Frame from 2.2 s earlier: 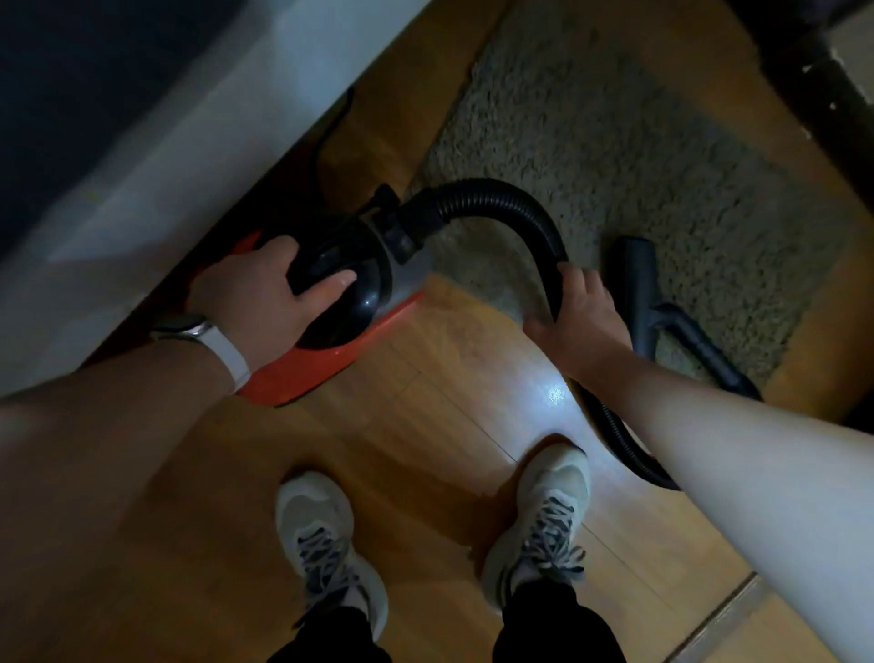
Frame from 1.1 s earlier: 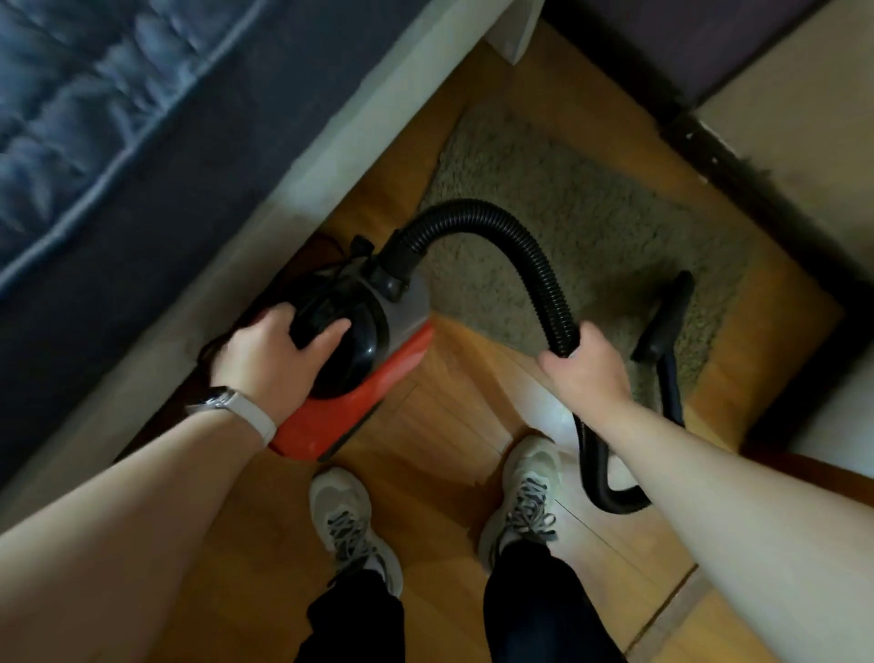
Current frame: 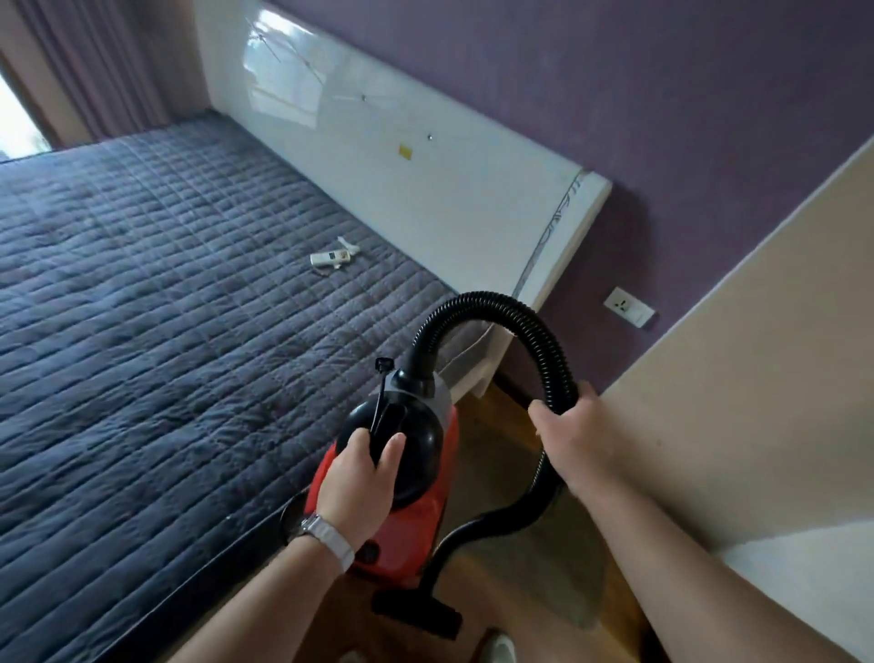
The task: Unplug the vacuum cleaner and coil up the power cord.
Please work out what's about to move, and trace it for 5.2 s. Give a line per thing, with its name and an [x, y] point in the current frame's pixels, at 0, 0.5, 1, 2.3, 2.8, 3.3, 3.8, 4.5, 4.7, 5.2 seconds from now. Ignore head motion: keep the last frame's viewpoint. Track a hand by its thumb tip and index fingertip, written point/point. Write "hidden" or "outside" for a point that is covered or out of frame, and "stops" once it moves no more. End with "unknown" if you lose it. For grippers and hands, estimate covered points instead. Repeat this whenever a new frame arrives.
red and black vacuum cleaner: [388, 476] [331, 489] [289, 544] hidden hidden hidden hidden hidden hidden hidden
black power cord with plug: [378, 405] [312, 376] [196, 415] hidden hidden hidden hidden hidden hidden hidden
left hand: [396, 432]/[376, 463] [351, 415]/[337, 441] [264, 449]/[258, 491] unknown
right hand: [536, 402]/[548, 396] [427, 352]/[439, 356] [364, 360]/[379, 362] unknown

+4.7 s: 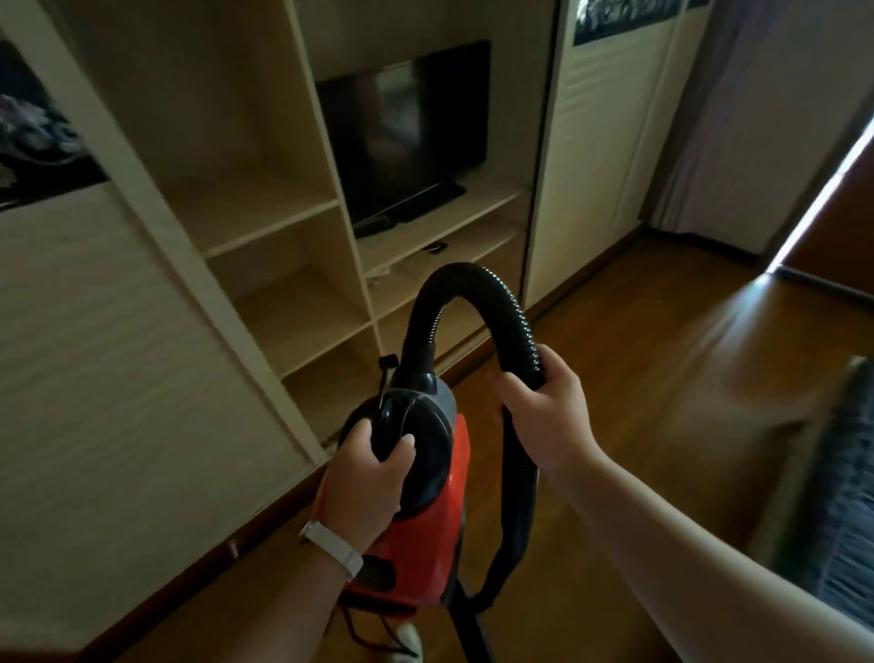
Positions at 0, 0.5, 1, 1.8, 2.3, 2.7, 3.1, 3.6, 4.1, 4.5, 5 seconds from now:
red and black vacuum cleaner: [396, 499] [480, 291] [556, 220] [702, 162] [793, 124] [869, 107] outside outside outside outside outside
black power cord with plug: [382, 390] [494, 242] [576, 184] [720, 133] [822, 106] outside outside outside outside outside outside
left hand: [407, 437]/[395, 455] [501, 268]/[489, 278] [577, 209]/[572, 210] [720, 151]/[711, 156] [814, 124]/[806, 125] outside outside outside outside outside outside
right hand: [491, 377]/[501, 368] [577, 243]/[581, 235] [651, 182]/[657, 178] [793, 131]/[800, 132] outside outside outside outside outside outside outside

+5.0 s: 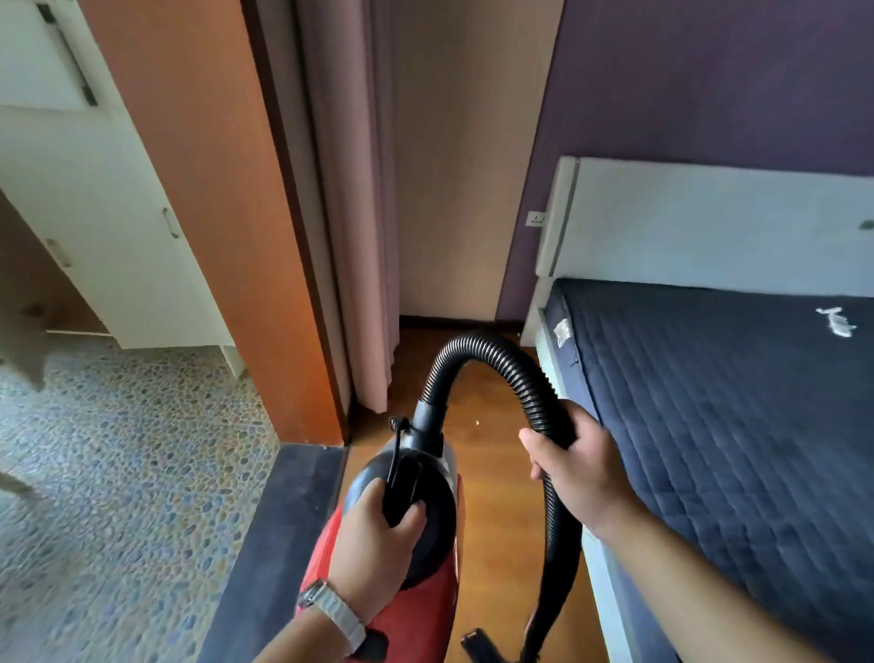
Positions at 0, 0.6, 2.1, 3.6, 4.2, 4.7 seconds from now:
red and black vacuum cleaner: [389, 558] [433, 315] [465, 246] [470, 340] stops
black power cord with plug: [395, 457] [445, 266] [470, 216] [476, 356] [476, 358] [464, 355]
left hand: [418, 501]/[401, 505] [453, 293]/[444, 294] [478, 228]/[475, 227] [475, 324]/[471, 324] [478, 323]/[476, 324] [468, 320]/[468, 327]
right hand: [526, 437]/[536, 440] [523, 257]/[529, 256] [515, 213]/[517, 215] [498, 318]/[501, 316] [499, 323]/[503, 321] [499, 312]/[504, 302]

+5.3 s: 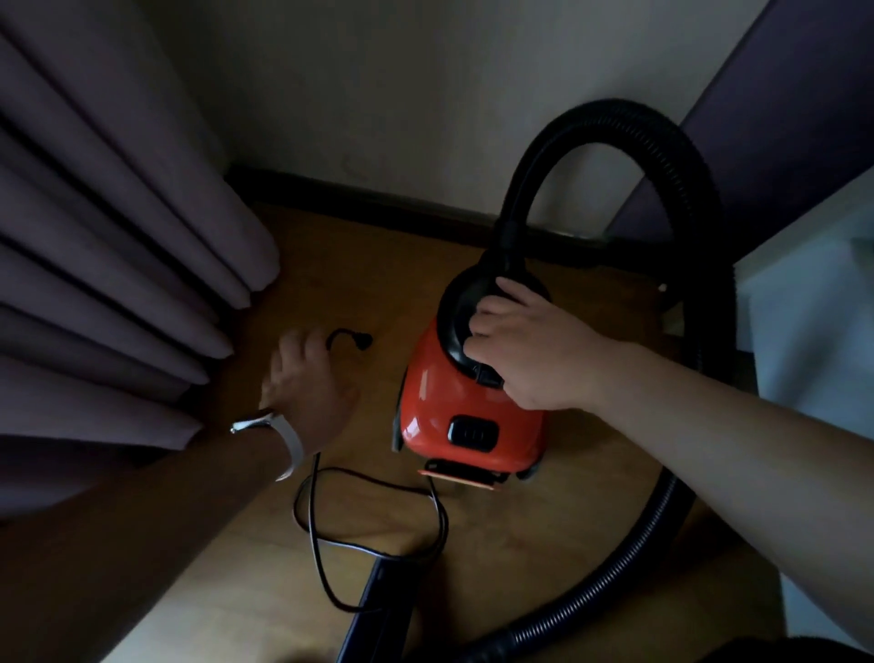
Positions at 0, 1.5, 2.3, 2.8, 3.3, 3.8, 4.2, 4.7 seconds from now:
red and black vacuum cleaner: [475, 383] [537, 389] [520, 428] [507, 445] [532, 391] [503, 444] [516, 427] [530, 406]
black power cord with plug: [317, 499] [349, 571] [335, 570] [317, 521] [350, 537] [314, 552] [341, 547] [428, 541]
left hand: [352, 385]/[321, 341] [431, 445]/[414, 474] [405, 422]/[396, 406] [376, 381]/[370, 410] [405, 447]/[386, 466] [405, 419]/[388, 397] [368, 396]/[369, 420] [417, 473]/[399, 479]
right hand: [499, 373]/[469, 359] [542, 374]/[568, 332] [547, 404]/[557, 395] [565, 414]/[570, 415] [569, 356]/[583, 354] [561, 432]/[586, 430] [587, 397]/[583, 393] [574, 372]/[575, 375]

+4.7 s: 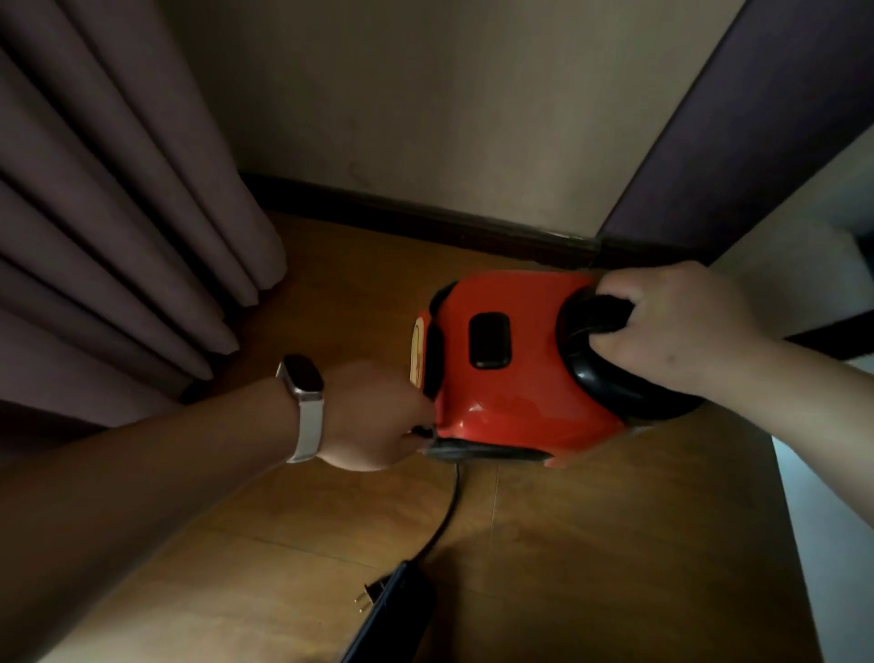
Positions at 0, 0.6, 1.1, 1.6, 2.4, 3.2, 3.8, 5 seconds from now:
red and black vacuum cleaner: [549, 362] [545, 392] [563, 347] [554, 340] [532, 383] [551, 374] [531, 351] [494, 347]
black power cord with plug: [451, 506] [427, 504] [458, 486] [352, 489] [368, 352] [412, 459] [397, 452] [425, 440]
left hand: [437, 439]/[419, 445] [401, 348]/[403, 356] [410, 386]/[427, 399] [402, 404]/[399, 407] [385, 336]/[389, 341] [404, 388]/[420, 361] [411, 424]/[429, 411] [417, 437]/[411, 438]
right hand: [590, 328]/[593, 327] [615, 352]/[626, 362] [627, 307]/[631, 302] [615, 294]/[619, 289] [602, 347]/[608, 354] [605, 334]/[602, 328] [570, 313]/[568, 306] [511, 302]/[518, 298]

